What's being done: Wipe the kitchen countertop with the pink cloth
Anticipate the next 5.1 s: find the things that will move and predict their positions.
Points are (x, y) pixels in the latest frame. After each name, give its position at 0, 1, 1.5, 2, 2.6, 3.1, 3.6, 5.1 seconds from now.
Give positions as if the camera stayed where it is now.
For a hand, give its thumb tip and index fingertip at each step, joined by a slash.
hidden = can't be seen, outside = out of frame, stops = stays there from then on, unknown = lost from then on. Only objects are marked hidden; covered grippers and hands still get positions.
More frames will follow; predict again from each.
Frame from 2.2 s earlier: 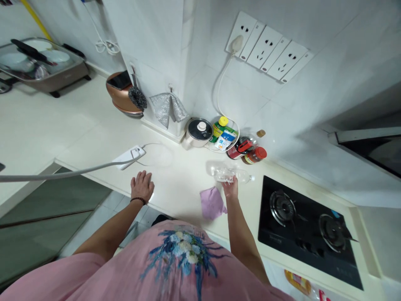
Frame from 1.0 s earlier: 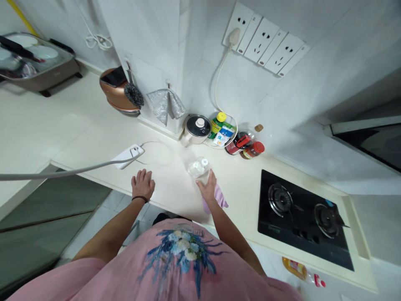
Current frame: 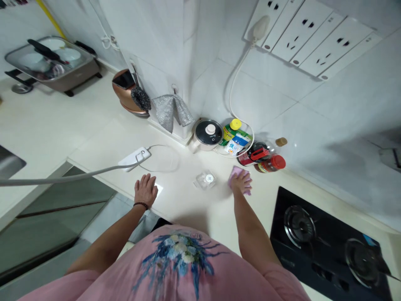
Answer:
pink cloth: (238, 178) (270, 193) (231, 169) (240, 184) (254, 219) (205, 212) (256, 250) (257, 254)
right hand: (236, 172)/(240, 169) (255, 185)/(260, 182) (221, 170)/(227, 164) (230, 184)/(234, 176) (250, 209)/(259, 208) (200, 204)/(204, 193) (252, 234)/(261, 231) (253, 239)/(262, 236)

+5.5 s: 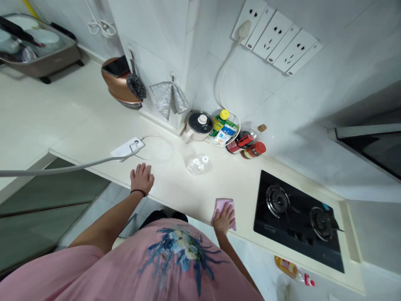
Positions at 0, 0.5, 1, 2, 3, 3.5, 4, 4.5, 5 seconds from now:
pink cloth: (224, 212) (191, 195) (246, 212) (219, 155) (225, 198) (211, 209) (208, 185) (217, 167) (211, 178)
right hand: (219, 210)/(227, 204) (185, 202)/(187, 190) (243, 208)/(250, 207) (213, 155)/(219, 149) (219, 199)/(226, 191) (204, 210)/(212, 201) (201, 189)/(206, 180) (209, 171)/(212, 163) (204, 177)/(210, 170)

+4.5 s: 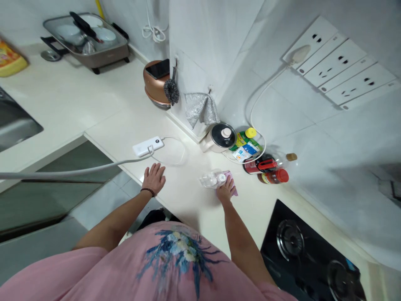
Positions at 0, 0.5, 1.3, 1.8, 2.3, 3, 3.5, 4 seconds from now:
pink cloth: (229, 183) (221, 193) (215, 219) (227, 199) (228, 199) (245, 224) (240, 196) (222, 202)
right hand: (220, 185)/(225, 177) (214, 191)/(221, 185) (206, 222)/(213, 212) (220, 200)/(226, 192) (224, 191)/(232, 185) (250, 216)/(259, 218) (241, 188)/(249, 188) (219, 193)/(226, 187)

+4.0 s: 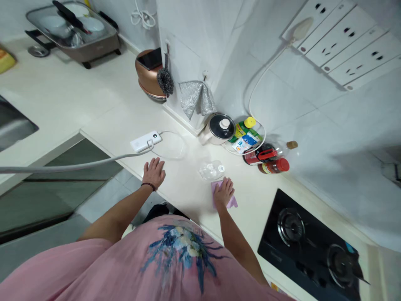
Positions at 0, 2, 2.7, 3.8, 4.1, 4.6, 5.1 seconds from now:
pink cloth: (223, 193) (206, 208) (209, 184) (192, 183) (190, 196) (191, 191) (195, 193)
clear plastic bottle with white cap: (212, 171) (248, 174) (256, 175) stops
right hand: (219, 185)/(226, 179) (230, 183)/(242, 179) (205, 185)/(212, 176) (189, 185)/(194, 174) (187, 199)/(192, 186) (185, 204)/(190, 192) (202, 206)/(207, 195)

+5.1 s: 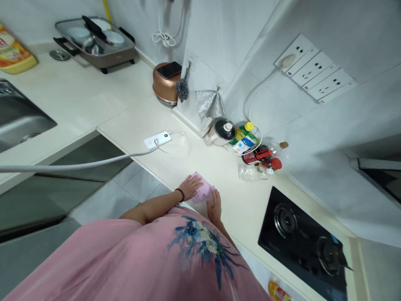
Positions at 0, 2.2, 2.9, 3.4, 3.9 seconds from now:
pink cloth: (202, 189) (190, 147) (187, 152) (173, 178) (208, 163)
left hand: (198, 193)/(203, 185) (189, 152)/(191, 143) (184, 157)/(188, 148) (169, 184)/(176, 174) (206, 168)/(209, 160)
right hand: (209, 201)/(212, 191) (213, 216)/(217, 208) unknown

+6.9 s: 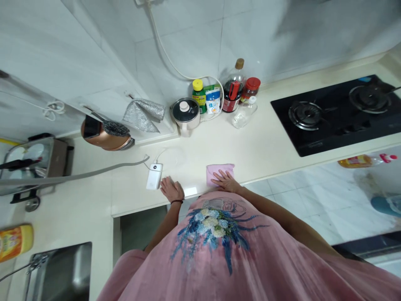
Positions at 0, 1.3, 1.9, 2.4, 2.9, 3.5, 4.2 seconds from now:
pink cloth: (219, 175) (250, 151) (265, 146) (265, 146) (265, 146) (265, 146) (265, 150)
clear plastic bottle with white cap: (244, 113) (244, 113) (245, 113) (231, 138) (224, 146) (260, 121) (264, 117)
right hand: (218, 189)/(212, 181) (243, 166)/(239, 161) (238, 120)/(256, 109) (228, 140)/(230, 130) (233, 152)/(227, 139) (254, 125)/(266, 115) (257, 153)/(262, 146)

